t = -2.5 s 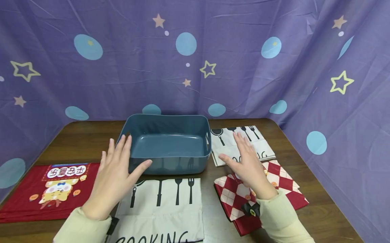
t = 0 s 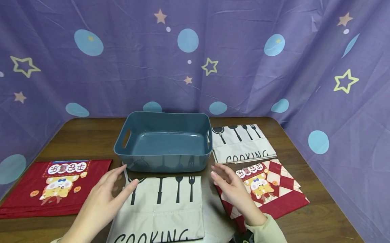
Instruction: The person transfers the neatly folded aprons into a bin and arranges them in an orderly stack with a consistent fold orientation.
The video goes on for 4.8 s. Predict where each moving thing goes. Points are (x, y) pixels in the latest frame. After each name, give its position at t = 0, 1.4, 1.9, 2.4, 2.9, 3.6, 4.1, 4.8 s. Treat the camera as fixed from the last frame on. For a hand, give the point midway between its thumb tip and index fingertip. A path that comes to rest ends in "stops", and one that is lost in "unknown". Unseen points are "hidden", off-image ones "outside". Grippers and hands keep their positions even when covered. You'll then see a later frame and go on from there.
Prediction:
left hand: (127, 174) (120, 179) (120, 183) (118, 186) (116, 188) (114, 190) (117, 193) (119, 192)
right hand: (209, 169) (200, 180) (199, 183) (199, 182) (197, 184) (196, 187) (193, 190) (193, 190)

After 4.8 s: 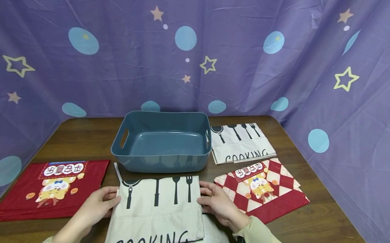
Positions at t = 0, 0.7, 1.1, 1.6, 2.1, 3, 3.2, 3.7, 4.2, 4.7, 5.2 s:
folded white apron with black utensil print: (157, 210) (156, 211) (158, 210) (158, 209) (159, 208) (161, 204) (161, 204) (161, 200) (162, 198) (162, 194) (161, 188)
left hand: (117, 194) (119, 192) (119, 193) (119, 192) (118, 191) (120, 186) (120, 186) (117, 181) (117, 179) (117, 176) (115, 171)
right hand: (192, 190) (191, 192) (193, 190) (194, 189) (195, 187) (200, 182) (200, 181) (201, 180) (202, 178) (202, 174) (201, 166)

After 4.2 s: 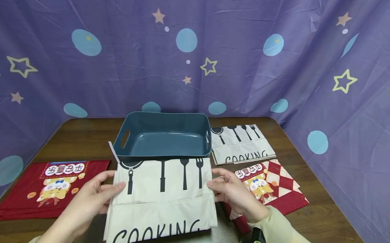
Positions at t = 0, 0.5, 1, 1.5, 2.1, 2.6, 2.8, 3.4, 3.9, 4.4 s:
folded white apron with black utensil print: (163, 198) (162, 194) (162, 188) (163, 183) (163, 177) (162, 171) (162, 169) (162, 164) (164, 159) (164, 155)
left hand: (118, 179) (117, 175) (116, 171) (119, 167) (122, 165) (120, 160) (119, 158) (119, 153) (122, 149) (122, 144)
right hand: (202, 178) (202, 174) (201, 167) (202, 161) (203, 157) (203, 153) (203, 151) (202, 148) (203, 144) (204, 140)

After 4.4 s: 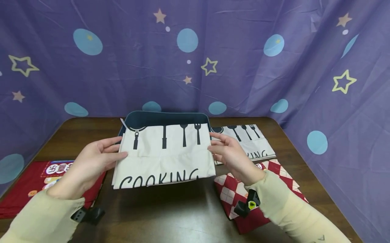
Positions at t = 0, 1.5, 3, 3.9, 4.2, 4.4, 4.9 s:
folded white apron with black utensil print: (165, 154) (167, 141) (166, 128) (166, 127) (166, 128) (166, 129) (165, 132)
left hand: (123, 143) (127, 130) (127, 114) (125, 113) (126, 115) stops
right hand: (205, 140) (205, 131) (202, 119) (200, 120) (199, 121) stops

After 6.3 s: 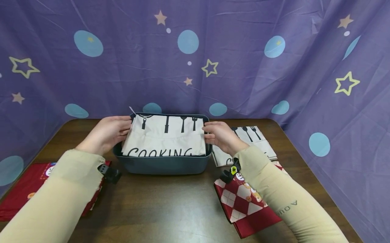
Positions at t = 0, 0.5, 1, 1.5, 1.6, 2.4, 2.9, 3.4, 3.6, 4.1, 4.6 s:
folded white apron with black utensil print: (166, 136) (168, 148) stops
left hand: (125, 118) (122, 118) (129, 120) (133, 124) (134, 125) (146, 133) (151, 138) (157, 143) (159, 146) (164, 150) (167, 157)
right hand: (199, 126) (202, 123) (204, 123) (205, 124) (206, 125) (212, 133) (217, 138) (220, 143) (221, 145) (225, 148) (228, 150)

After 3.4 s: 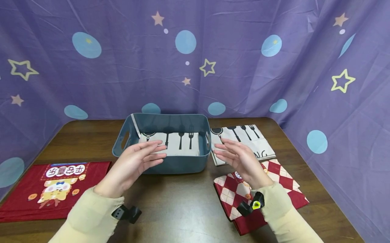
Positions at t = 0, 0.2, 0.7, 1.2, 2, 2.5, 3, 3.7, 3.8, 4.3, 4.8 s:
left hand: (156, 143) (158, 145) (163, 150) (166, 156) (174, 166) (177, 170) (182, 172) (188, 175) (189, 176) (193, 178) (197, 180)
right hand: (219, 142) (219, 144) (223, 146) (227, 149) (234, 154) (240, 154) (245, 154) (253, 153) (254, 153) (260, 157) (264, 159)

